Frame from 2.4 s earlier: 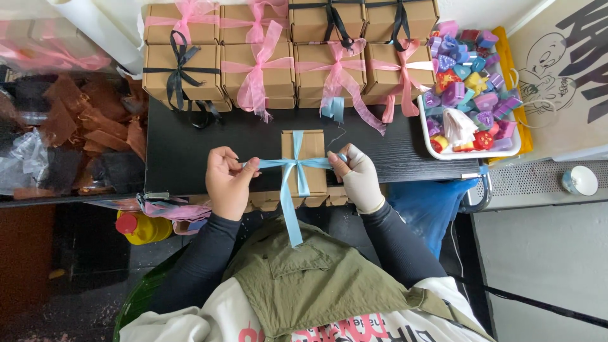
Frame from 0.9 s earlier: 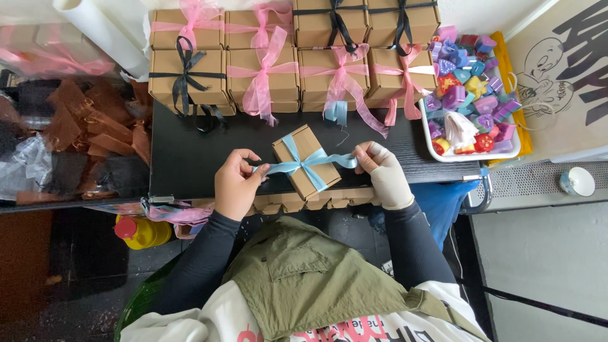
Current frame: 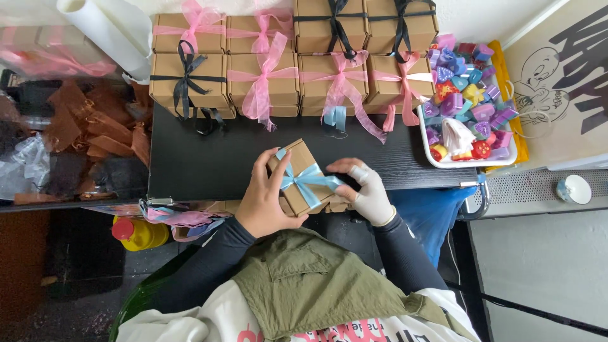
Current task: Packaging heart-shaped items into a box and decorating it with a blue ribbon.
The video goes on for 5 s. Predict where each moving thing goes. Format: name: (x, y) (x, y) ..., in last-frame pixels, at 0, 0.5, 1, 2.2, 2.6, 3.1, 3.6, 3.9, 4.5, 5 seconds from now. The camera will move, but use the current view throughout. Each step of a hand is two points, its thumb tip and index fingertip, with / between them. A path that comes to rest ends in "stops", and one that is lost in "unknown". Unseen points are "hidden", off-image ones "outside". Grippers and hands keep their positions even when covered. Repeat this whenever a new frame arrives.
closed cardboard gift box with blue bow: (303, 178) (253, 158) (255, 39) (280, 21) stops
light blue ribbon: (298, 180) (242, 163) (254, 36) (294, 15) stops
open cardboard box: hidden hidden hidden hidden hidden hidden hidden hidden (359, 194) (387, 221)
left hand: (304, 216)/(285, 150) (284, 206)/(223, 143) (283, 64)/(235, 30) (244, 161)/(246, 165) (247, 159)/(250, 161) (251, 155)/(253, 158) (252, 156)/(253, 158) (253, 155)/(254, 157) (252, 154)/(252, 157) (250, 152)/(250, 151)
right hand: (328, 196)/(327, 174) (312, 186)/(313, 179) (324, 185)/(324, 188) (345, 205)/(358, 190) (336, 203)/(347, 192) (337, 203)/(343, 187) (335, 198)/(347, 192) (336, 199)/(354, 193) (349, 202)/(373, 192) (402, 231)/(396, 203)

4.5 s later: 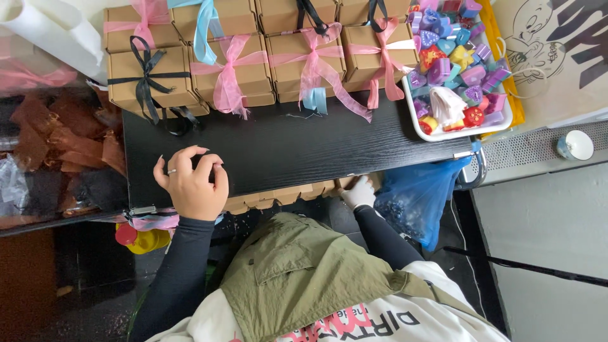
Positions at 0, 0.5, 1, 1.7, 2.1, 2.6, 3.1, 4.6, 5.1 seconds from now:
open cardboard box: (348, 182) (372, 212) (366, 172) (291, 143) stops
blue plastic bag: (416, 199) (416, 199) (416, 199) (416, 199) (417, 194) (409, 195) (408, 191) (416, 188) (402, 192)
clump of dark shredded paper: hidden hidden hidden hidden hidden (366, 213) (354, 205) (372, 197) (389, 197)
left hand: (217, 164)/(218, 167) (214, 162)/(214, 162) (287, 205)/(278, 191) (288, 184)/(252, 128) (290, 198)/(260, 175) (356, 226)/(356, 207) (350, 221)/(349, 190) (355, 212)/(351, 201) (351, 205)/(352, 202)
right hand: (338, 191)/(362, 179) (386, 223)/(380, 193) (372, 214)/(352, 171) (399, 194)/(403, 184) (398, 196)/(399, 198) (378, 174)/(367, 173) (364, 209)/(361, 197) (381, 191)/(373, 185) (433, 174)/(428, 177)

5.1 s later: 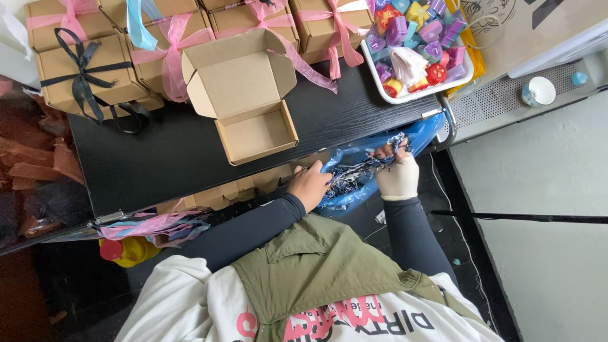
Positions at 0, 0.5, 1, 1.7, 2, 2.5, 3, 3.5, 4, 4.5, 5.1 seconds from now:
blue plastic bag: (372, 163) (371, 162) (386, 154) (372, 160) (396, 153) (392, 160) stops
clump of dark shredded paper: (361, 171) (366, 165) (347, 176) (356, 172) (354, 186) (264, 180) (257, 171) (223, 147) (229, 133) (245, 136) (253, 133)
left hand: (327, 185)/(328, 181) (324, 187)/(324, 167) (327, 186)/(331, 176) (330, 188)/(330, 187) (332, 202)/(339, 196) (254, 137)/(288, 120) (258, 162)/(275, 148) (240, 143)/(224, 120) (247, 170)/(231, 156) (245, 162)/(236, 144) (252, 158)/(240, 141)
right hand: (403, 142)/(398, 146) (428, 139)/(405, 139) (349, 166)/(354, 160) (395, 146)/(390, 167) (372, 152)/(354, 145) (269, 187)/(261, 158) (256, 161)/(239, 133) (282, 159)/(283, 147) (245, 171)/(237, 145) (260, 163)/(265, 139) (274, 169)/(275, 137)

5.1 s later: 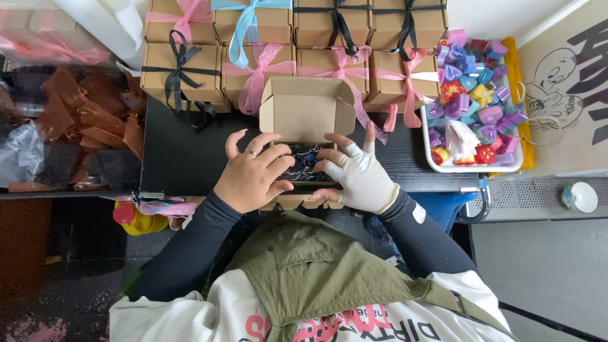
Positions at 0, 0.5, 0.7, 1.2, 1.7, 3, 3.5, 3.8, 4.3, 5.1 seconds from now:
white tissue: (461, 140) (461, 140) (461, 140) (473, 131) hidden (338, 177) (347, 199) (324, 211) (337, 192) (345, 211)
purple square soap: hidden hidden hidden hidden hidden (334, 197) (321, 201) (309, 185) (327, 206) (331, 227)
left hand: (297, 185)/(288, 166) (302, 184)/(289, 175) (302, 187)/(293, 171) (307, 184)/(305, 167) (274, 174)/(274, 157) (324, 213)/(320, 167) (327, 222)/(316, 156) (323, 199)/(313, 168) (337, 232)/(332, 190) (317, 247)/(337, 213)
right hand: (312, 200)/(320, 170) (332, 197)/(341, 178) (417, 148)/(430, 151) (461, 140)/(476, 132) (450, 113)/(463, 83) (338, 218)/(355, 159) (327, 226)/(329, 182) (323, 219)/(333, 212) (361, 209)/(334, 157) (346, 230)/(313, 211)

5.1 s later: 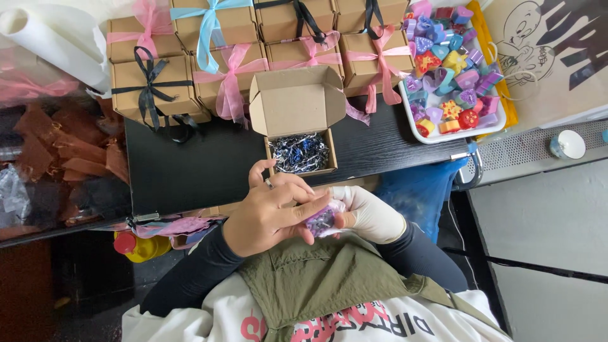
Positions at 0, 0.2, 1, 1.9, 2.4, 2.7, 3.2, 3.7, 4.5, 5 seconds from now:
white tissue: (336, 202) (337, 199) hidden (378, 185) (353, 166) (314, 172) (313, 198) (329, 179) (341, 199) hidden
purple square soap: (323, 220) (315, 219) (241, 166) stops
purple heart soap: hidden hidden hidden (353, 169) (315, 190) (297, 179) (296, 190) (310, 206) (312, 196) (219, 166)
left hand: (313, 242)/(328, 206) (315, 240)/(324, 207) (250, 173)/(228, 160) (333, 195)/(331, 153) (324, 205)/(315, 165) (308, 195)/(280, 146) (317, 209)/(301, 172) (325, 232)/(310, 191) (318, 212)/(312, 183) (229, 176)/(216, 158)
right hand: (339, 221)/(305, 206) (335, 217)/(314, 194) (433, 116)/(439, 108) (360, 154)/(346, 161) (358, 150)/(351, 143) (302, 190)/(307, 170) (302, 211)/(315, 212) (332, 183)/(322, 164) (327, 196)/(329, 206) (446, 119)/(457, 121)

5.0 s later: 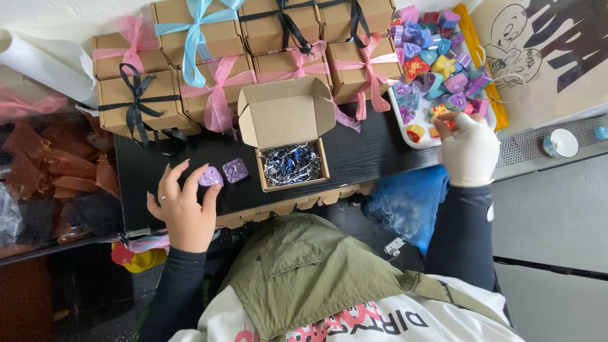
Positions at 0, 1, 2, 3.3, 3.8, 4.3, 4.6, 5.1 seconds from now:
white tissue: hidden hidden (363, 163) (331, 189) (329, 229) (373, 148) (415, 103) (425, 105)
blue heart soap: hidden hidden (319, 190) (308, 200) (321, 219) (255, 193) (190, 191) (205, 190)
left hand: (222, 187)/(207, 169) (227, 184)/(200, 161) (326, 214)/(307, 159) (318, 224)/(308, 180) (328, 246)/(331, 201) (273, 211)/(263, 175) (201, 196)/(181, 176) (214, 197)/(199, 177)
right hand: (434, 120)/(445, 122) (422, 91)/(441, 93) (387, 148)/(370, 149) (334, 180)/(342, 158) (333, 223)/(297, 188) (362, 165)/(383, 134) (397, 112)/(428, 83) (356, 139)/(361, 137)

